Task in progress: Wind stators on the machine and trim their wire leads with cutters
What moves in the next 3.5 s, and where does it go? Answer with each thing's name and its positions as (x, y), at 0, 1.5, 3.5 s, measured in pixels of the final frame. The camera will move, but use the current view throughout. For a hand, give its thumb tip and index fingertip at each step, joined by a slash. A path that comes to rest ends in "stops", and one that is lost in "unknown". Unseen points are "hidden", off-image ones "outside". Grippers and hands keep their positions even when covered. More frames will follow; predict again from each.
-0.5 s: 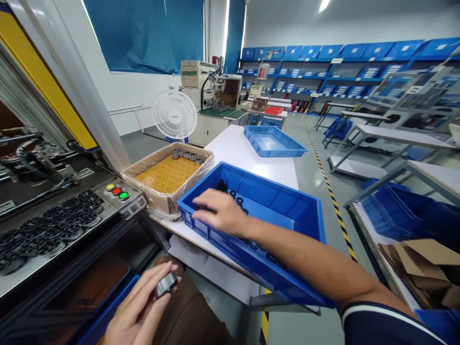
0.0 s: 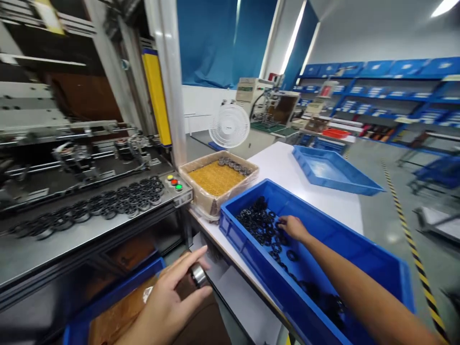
unwound steel stator core: (198, 275) (209, 291) (93, 216)
black plastic insulator cap: (280, 224) (217, 291) hidden
left hand: (206, 285)/(206, 251) (223, 318)/(218, 271) (103, 217)/(103, 208)
right hand: (273, 223)/(274, 220) (225, 303)/(218, 277) unknown

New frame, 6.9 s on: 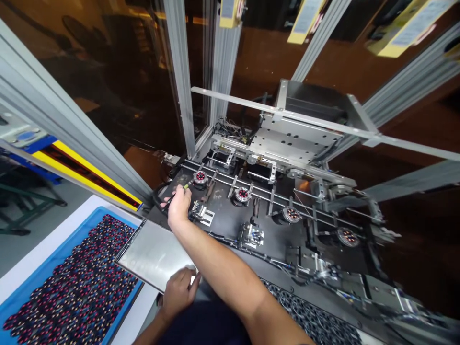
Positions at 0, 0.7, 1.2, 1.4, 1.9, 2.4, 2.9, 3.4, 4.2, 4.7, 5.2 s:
green-and-black wire cutters: (184, 190) (180, 191) (194, 243) (228, 223) (228, 214) (225, 226) (290, 256) (288, 242) (362, 287) (349, 271) outside
right hand: (179, 185)/(178, 185) (182, 181)/(179, 183) (189, 244)/(189, 230) (223, 220)/(223, 216) (227, 211)/(227, 209) (224, 225)/(221, 229) (294, 253)/(286, 243) (296, 241)/(289, 239) (374, 286)/(360, 278) (364, 268)/(348, 262) outside

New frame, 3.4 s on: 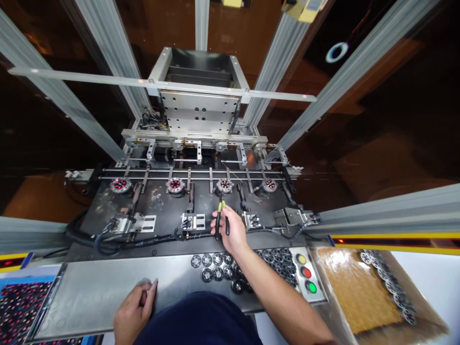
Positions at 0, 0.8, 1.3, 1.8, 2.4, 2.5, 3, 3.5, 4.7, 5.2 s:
green-and-black wire cutters: (221, 211) (277, 219) (272, 210) (271, 328) (167, 280) (174, 276) stops
red-wound stator: (121, 185) (121, 185) (121, 185) (121, 185) (121, 185) (121, 185) (121, 185) hidden (123, 184) (110, 182)
red-wound stator: (175, 185) (175, 185) (175, 185) (175, 185) (175, 185) (175, 185) (175, 185) (175, 184) (172, 178) (182, 248)
right hand: (223, 207)/(220, 207) (280, 215)/(273, 214) (278, 203)/(269, 204) outside/(246, 298) (171, 305)/(175, 273) (176, 302)/(176, 276) (180, 192)/(177, 185) (173, 190)/(168, 182) (165, 185)/(165, 181) (186, 259)/(178, 260)

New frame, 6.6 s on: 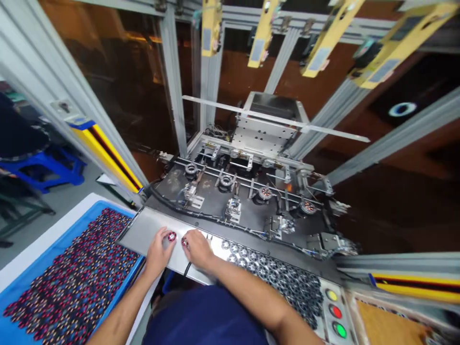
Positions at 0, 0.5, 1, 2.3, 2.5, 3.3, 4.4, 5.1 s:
copper-wound stator: (265, 194) (265, 194) (267, 196) (175, 242) (161, 255) (170, 247) stops
copper-wound stator: (308, 206) (308, 206) (310, 210) (314, 203) (266, 222) (179, 254) stops
unwound steel stator core: hidden hidden hidden hidden hidden (232, 263) (206, 263) (201, 272)
left hand: (174, 240)/(169, 228) (244, 199)/(248, 186) (267, 200)/(272, 194) (175, 251)/(177, 245) (165, 259)/(166, 257) (164, 261)/(163, 249) (201, 269)/(205, 252) (203, 289)/(210, 268)
right hand: (177, 247)/(180, 240) (316, 210)/(312, 206) (308, 212)/(306, 205) (312, 202)/(312, 206) (268, 229)/(261, 225) (232, 271)/(230, 267) (212, 272)/(207, 261) (210, 278)/(211, 288)

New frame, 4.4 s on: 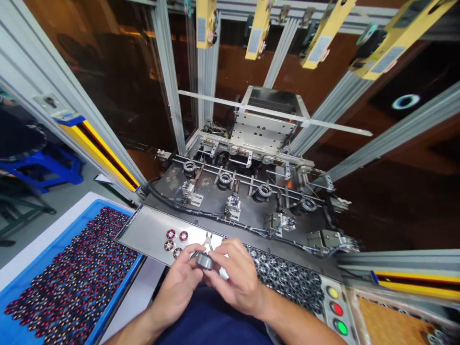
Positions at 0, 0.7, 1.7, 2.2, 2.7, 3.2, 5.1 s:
unwound steel stator core: (204, 261) (199, 270) (189, 166) stops
unwound steel stator core: (226, 241) (226, 241) (226, 241) (226, 241) (226, 241) (227, 245) (204, 233)
left hand: (199, 267)/(204, 250) (202, 287)/(209, 265) (162, 232)/(161, 227) (162, 232)/(160, 225) (159, 230)/(160, 226) (187, 238)/(187, 230) (201, 232)/(202, 226)
right hand: (211, 269)/(205, 258) (207, 275)/(209, 286) (187, 167)/(187, 164) (190, 169)/(189, 164) (200, 173)/(192, 166) (228, 255)/(224, 249) (205, 253)/(201, 223)

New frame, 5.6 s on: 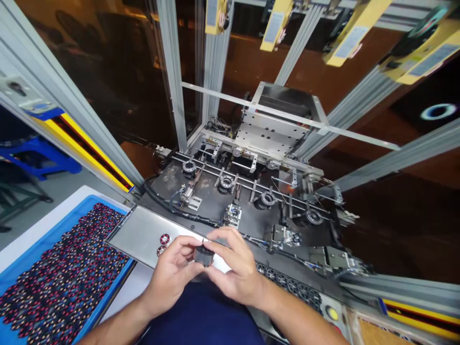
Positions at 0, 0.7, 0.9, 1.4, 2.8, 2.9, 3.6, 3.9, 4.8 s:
unwound steel stator core: (203, 256) (228, 185) (228, 179) (225, 182) (229, 182) stops
unwound steel stator core: hidden hidden hidden hidden (266, 298) (267, 299) (230, 292) (223, 285) (250, 285)
left hand: (201, 262)/(199, 245) (164, 234)/(158, 218) (151, 231)/(143, 222) (153, 233)/(145, 223) (165, 242)/(156, 224) (175, 247)/(169, 230) (216, 280)/(220, 271) (215, 279)/(221, 262) (230, 288)/(237, 277)
right hand: (209, 265)/(204, 245) (227, 195)/(225, 204) (225, 181)/(223, 177) (222, 183)/(221, 179) outside/(254, 330) (268, 329)/(258, 308) (229, 298)/(227, 285) (223, 295)/(222, 277) (269, 287)/(260, 295)

